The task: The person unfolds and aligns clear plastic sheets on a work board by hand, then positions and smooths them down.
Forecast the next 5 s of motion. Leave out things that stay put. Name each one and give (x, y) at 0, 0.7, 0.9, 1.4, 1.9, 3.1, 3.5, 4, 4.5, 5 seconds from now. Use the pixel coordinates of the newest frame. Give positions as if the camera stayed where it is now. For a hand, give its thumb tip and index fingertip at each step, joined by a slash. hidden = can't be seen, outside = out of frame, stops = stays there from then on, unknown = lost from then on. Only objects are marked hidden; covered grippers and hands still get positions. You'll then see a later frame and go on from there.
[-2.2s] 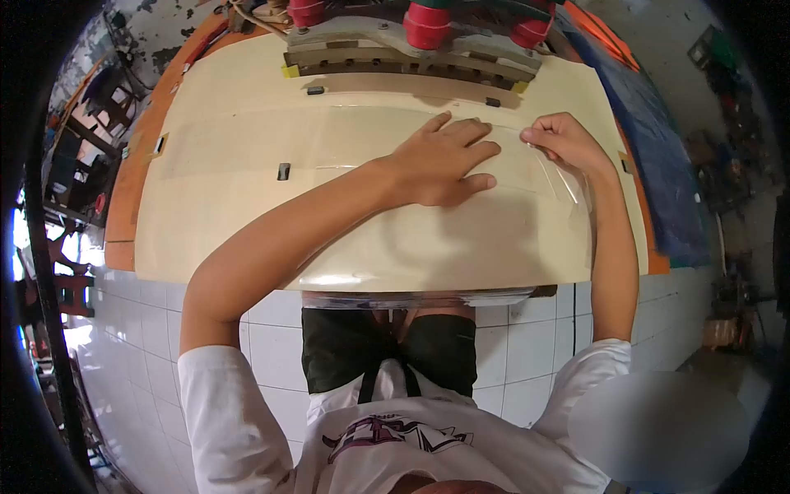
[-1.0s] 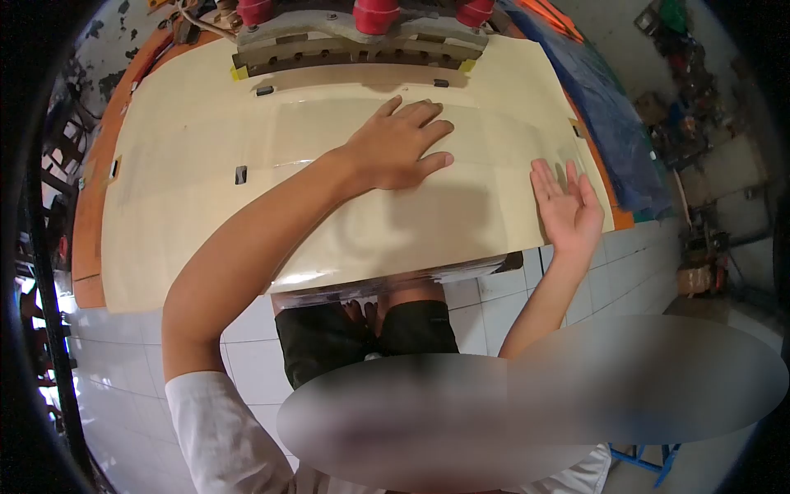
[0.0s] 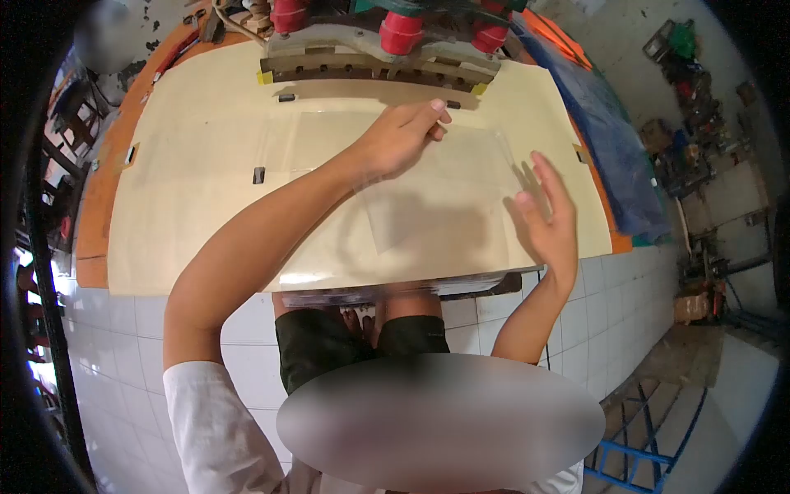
stack of clear plastic sheets: (364, 210) (364, 210) (364, 210) (388, 193) (386, 195) (380, 198) stops
clear plastic sheet: (438, 191) (402, 189) (404, 188) (392, 188) (388, 188) (376, 196) (376, 196) (376, 196) (376, 196) hidden
clear plastic sheet: (200, 191) (200, 191) (200, 191) (200, 191) (200, 191) (200, 191) (200, 191) (202, 198) (239, 164) (381, 186)
left hand: (438, 106)/(442, 127) (417, 270)/(425, 231) (408, 277)/(405, 235) (380, 232)/(354, 175) (377, 225)/(344, 169) (349, 232)/(334, 185) (145, 166)/(134, 163) (160, 171)/(134, 167) (192, 126)/(181, 126) (349, 198)/(336, 144)
right hand: (522, 191)/(532, 157) (494, 195)/(499, 162) (488, 190)/(497, 163) (482, 192)/(485, 170) (470, 197)/(466, 178) (429, 210)/(449, 158) stops

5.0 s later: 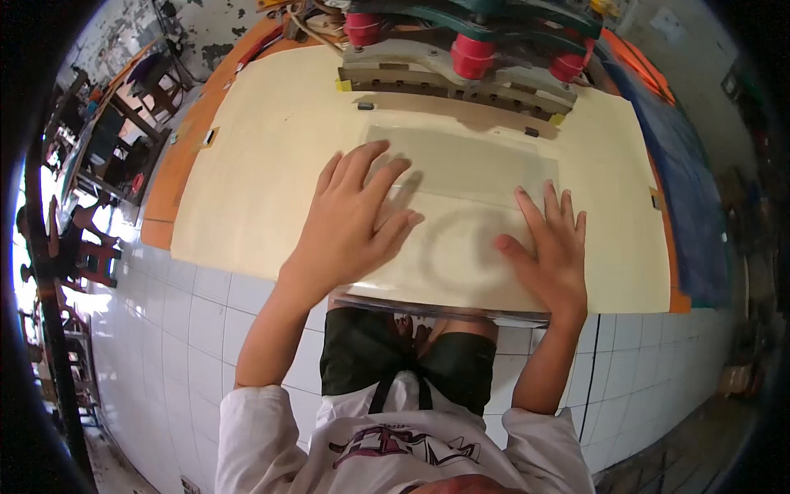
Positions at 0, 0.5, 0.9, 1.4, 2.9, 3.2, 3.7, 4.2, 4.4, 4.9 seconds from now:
stack of clear plastic sheets: (454, 216) (455, 213) (455, 212) (454, 212) (466, 212) (478, 216) (621, 233) (722, 176) (698, 157) (670, 174)
left hand: (410, 218)/(404, 163) (407, 222)/(404, 181) (409, 223)/(402, 184) (406, 219)/(395, 172) (407, 218)/(389, 174) (408, 224)/(392, 171) (442, 259)/(422, 191) (482, 300)/(466, 209) (492, 299)/(461, 215) (493, 296)/(456, 222)
right hand: (496, 240)/(525, 192) (506, 232)/(540, 185) (517, 214)/(556, 167) (544, 210)/(554, 186) (537, 148)/(548, 164) (561, 166)/(562, 183) (726, 227)/(718, 231) (771, 185)/(767, 180) (740, 169)/(737, 162) (697, 161)/(694, 161)

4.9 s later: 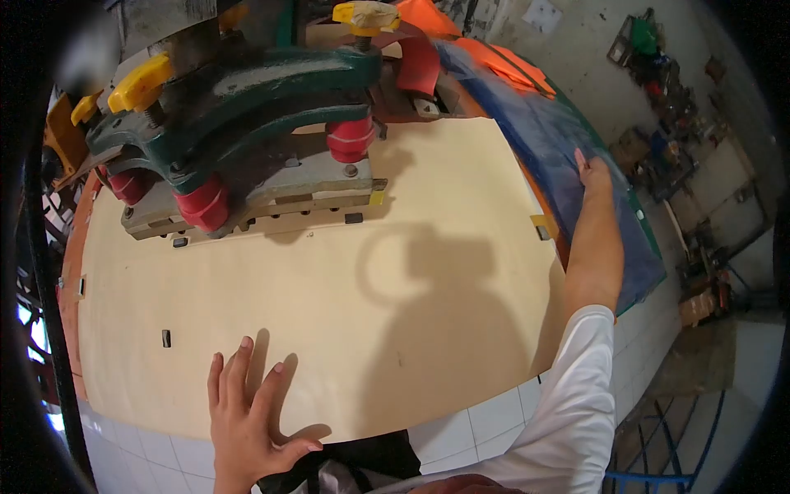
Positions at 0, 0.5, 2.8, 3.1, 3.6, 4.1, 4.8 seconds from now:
stack of clear plastic sheets: (562, 173) (555, 166) (587, 196) stops
right hand: (591, 152)/(587, 152) (558, 119)/(563, 113) (462, 215)/(476, 207) (541, 187)/(543, 179) (640, 258)/(648, 263) (647, 274)/(642, 284) (687, 227)/(689, 220)

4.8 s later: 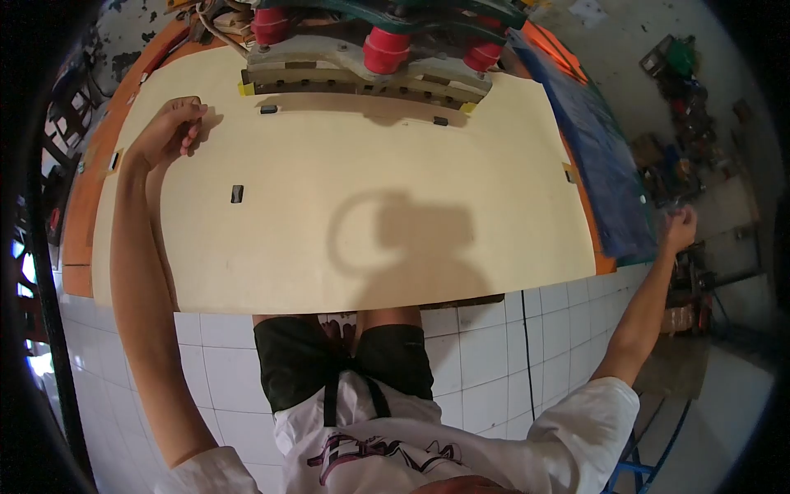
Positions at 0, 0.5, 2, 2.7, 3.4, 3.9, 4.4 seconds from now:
clear plastic sheet: (623, 179) (552, 206) (471, 266) (589, 345) (522, 226) (525, 223) (518, 220)
left hand: (203, 106)/(193, 119) (214, 105)/(197, 127) (266, 135)/(232, 151) (363, 194)/(337, 177) (491, 182)/(473, 200) (481, 181)/(463, 203) (474, 170)/(468, 186)
right hand: (682, 210)/(684, 206) (540, 286)/(529, 273) (502, 328)/(496, 322) (661, 332)/(659, 323) (495, 184)/(518, 152) (511, 274)/(528, 251) (561, 336)/(538, 333)

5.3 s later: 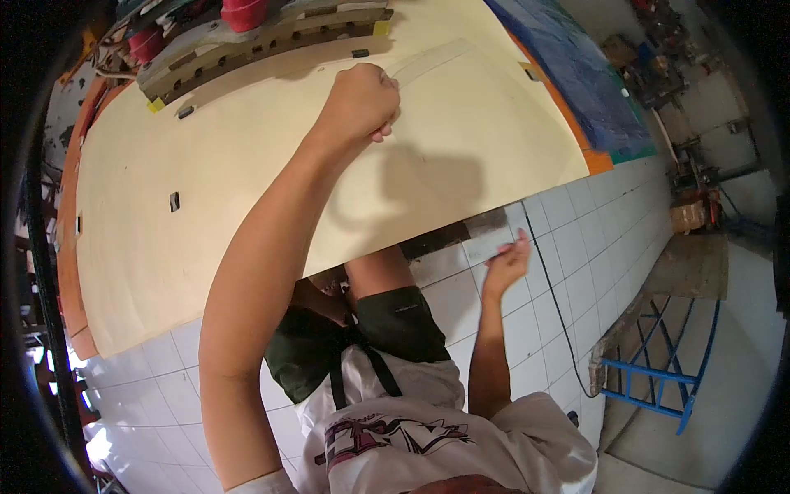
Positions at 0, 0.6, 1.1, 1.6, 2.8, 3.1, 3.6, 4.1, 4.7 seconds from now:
clear plastic sheet: (467, 123) (475, 135) (468, 127) (466, 131) (394, 159) (330, 196) (276, 203) (239, 168) (241, 119)
left hand: (392, 96)/(398, 102) (372, 136)/(365, 140) (381, 129)/(370, 130) (382, 130)/(371, 127) (254, 176)/(238, 184) (254, 181)/(239, 156) (183, 239)/(190, 239) (117, 239)/(127, 226) (74, 133)/(95, 111)
right hand: (520, 240)/(514, 229) (414, 117)/(423, 81) (593, 169)/(608, 162) (468, 116)/(475, 85) (511, 50)/(499, 48) (401, 61)/(395, 65) (320, 7)/(316, 16) outside/(373, 1) outside

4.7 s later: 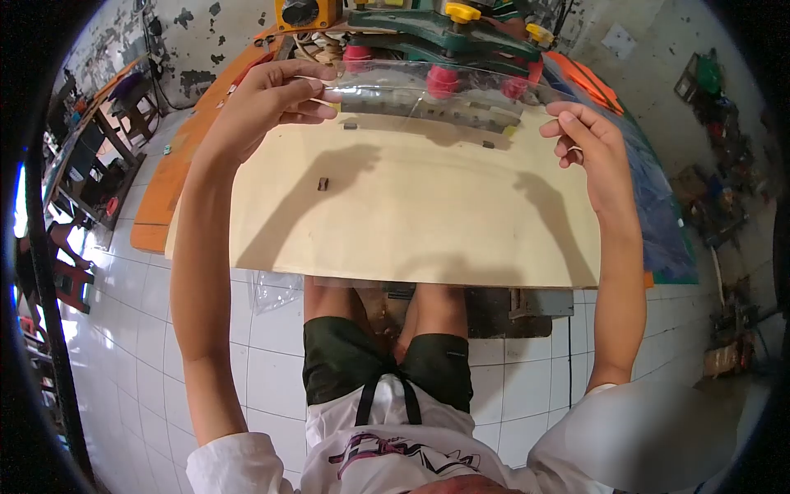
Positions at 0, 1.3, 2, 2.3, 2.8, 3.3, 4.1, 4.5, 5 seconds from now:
clear plastic sheet: (438, 154) (467, 191) (423, 236) (421, 235) (414, 236) (420, 236) (413, 234) (429, 230) (423, 233)
left hand: (315, 80)/(328, 79) (333, 206)/(353, 196) (335, 303)/(336, 300) (331, 309)/(334, 306) (333, 311)/(333, 308) (342, 311)/(341, 308) (336, 312)/(336, 305) (344, 288)/(344, 279) (326, 310)/(328, 287)
right hand: (566, 113)/(548, 111) (645, 234)/(639, 216) (536, 238)/(531, 223) (472, 170)/(475, 146) (468, 148)/(477, 132) (486, 133)/(484, 140) (602, 288)/(601, 277) (563, 315)/(539, 325) (520, 294)/(513, 296)

